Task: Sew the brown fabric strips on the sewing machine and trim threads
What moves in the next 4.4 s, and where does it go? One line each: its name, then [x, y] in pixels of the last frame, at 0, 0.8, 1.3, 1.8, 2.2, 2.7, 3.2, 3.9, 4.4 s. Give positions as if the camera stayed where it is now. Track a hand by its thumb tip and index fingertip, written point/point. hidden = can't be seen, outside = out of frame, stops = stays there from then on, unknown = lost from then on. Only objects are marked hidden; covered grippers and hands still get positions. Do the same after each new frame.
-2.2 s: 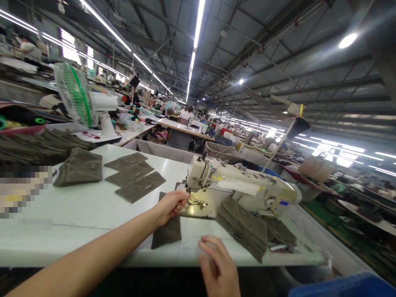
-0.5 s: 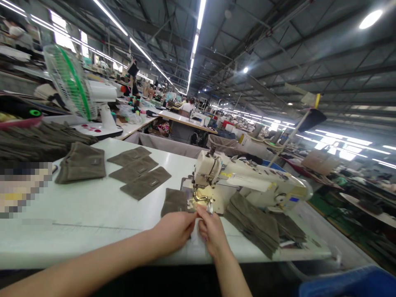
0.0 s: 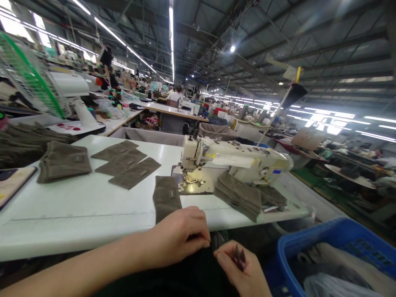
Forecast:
pink thread snips: [239, 259] [274, 270] [241, 273] [227, 251] [208, 203] [207, 200] [201, 199] stops
left hand: [209, 242]/[210, 252] [227, 277]/[227, 290] [215, 251]/[217, 260] [207, 237]/[207, 245] [184, 192]/[183, 199] [181, 172]/[179, 178] stops
right hand: [217, 252]/[217, 262] [259, 259]/[257, 261] [228, 266]/[228, 260] [219, 244]/[218, 247] [207, 203]/[204, 199] [207, 203]/[204, 199] [198, 198]/[196, 195] stops

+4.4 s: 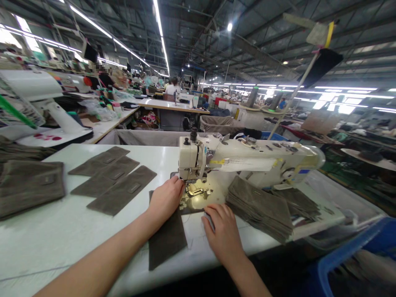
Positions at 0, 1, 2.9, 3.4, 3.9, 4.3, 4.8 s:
pink thread snips: [210, 220] hidden [224, 221] [224, 221] [224, 221] [218, 216] [220, 244]
right hand: [206, 216]/[203, 212] [192, 187]/[192, 187] unknown

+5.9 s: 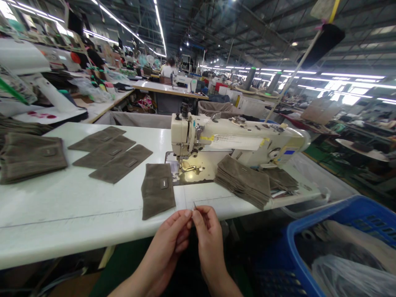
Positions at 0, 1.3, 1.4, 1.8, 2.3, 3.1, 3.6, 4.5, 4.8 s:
pink thread snips: [197, 212] [211, 183] stops
left hand: [195, 212]/[190, 222] [175, 163]/[175, 169] stops
right hand: [196, 210]/[194, 213] [190, 164]/[188, 165] stops

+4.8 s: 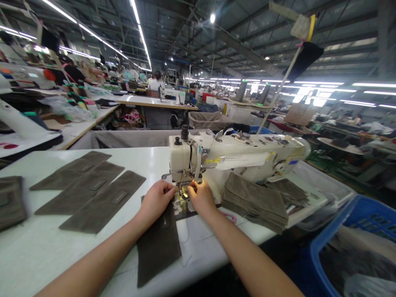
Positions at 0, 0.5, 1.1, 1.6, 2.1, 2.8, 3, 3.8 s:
brown fabric strip with label: [158, 243] [158, 243] [158, 243] [158, 243] [158, 243] [158, 243] [158, 243] [163, 211]
left hand: [177, 187]/[173, 196] [175, 189]/[173, 196] [176, 188]/[173, 196] [176, 188]/[174, 196] [175, 192]/[176, 197] [176, 192]/[178, 195] [175, 191]/[178, 195] [174, 232]/[179, 208]
right hand: [191, 187]/[188, 187] [186, 188]/[186, 187] [184, 188]/[184, 188] [186, 188]/[185, 189] [206, 177]/[205, 180] [256, 216]/[257, 216] [261, 216]/[264, 217] [215, 245]/[206, 241]

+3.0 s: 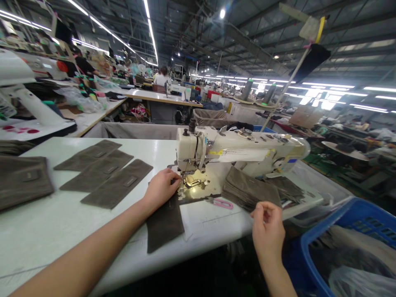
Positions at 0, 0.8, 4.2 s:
brown fabric strip with label: [165, 220] [168, 195] [175, 179]
left hand: [179, 180]/[181, 183] [177, 213]/[182, 194] [182, 196]/[188, 190]
right hand: [257, 205]/[259, 207] [213, 225]/[206, 221] [302, 147]/[308, 143]

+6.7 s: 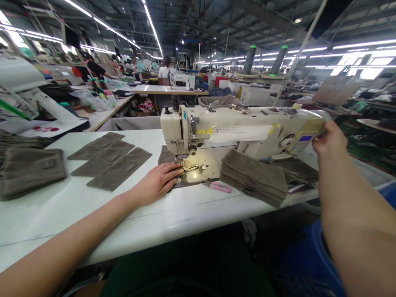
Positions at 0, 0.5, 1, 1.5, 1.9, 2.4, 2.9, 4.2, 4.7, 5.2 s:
right hand: [320, 127]/[325, 121] [319, 124]/[326, 120] [319, 123]/[325, 120] [318, 124]/[324, 121] [319, 126]/[325, 121] [318, 126]/[325, 121] [317, 127]/[323, 123] [321, 127]/[323, 129] [319, 129]/[324, 125] unknown

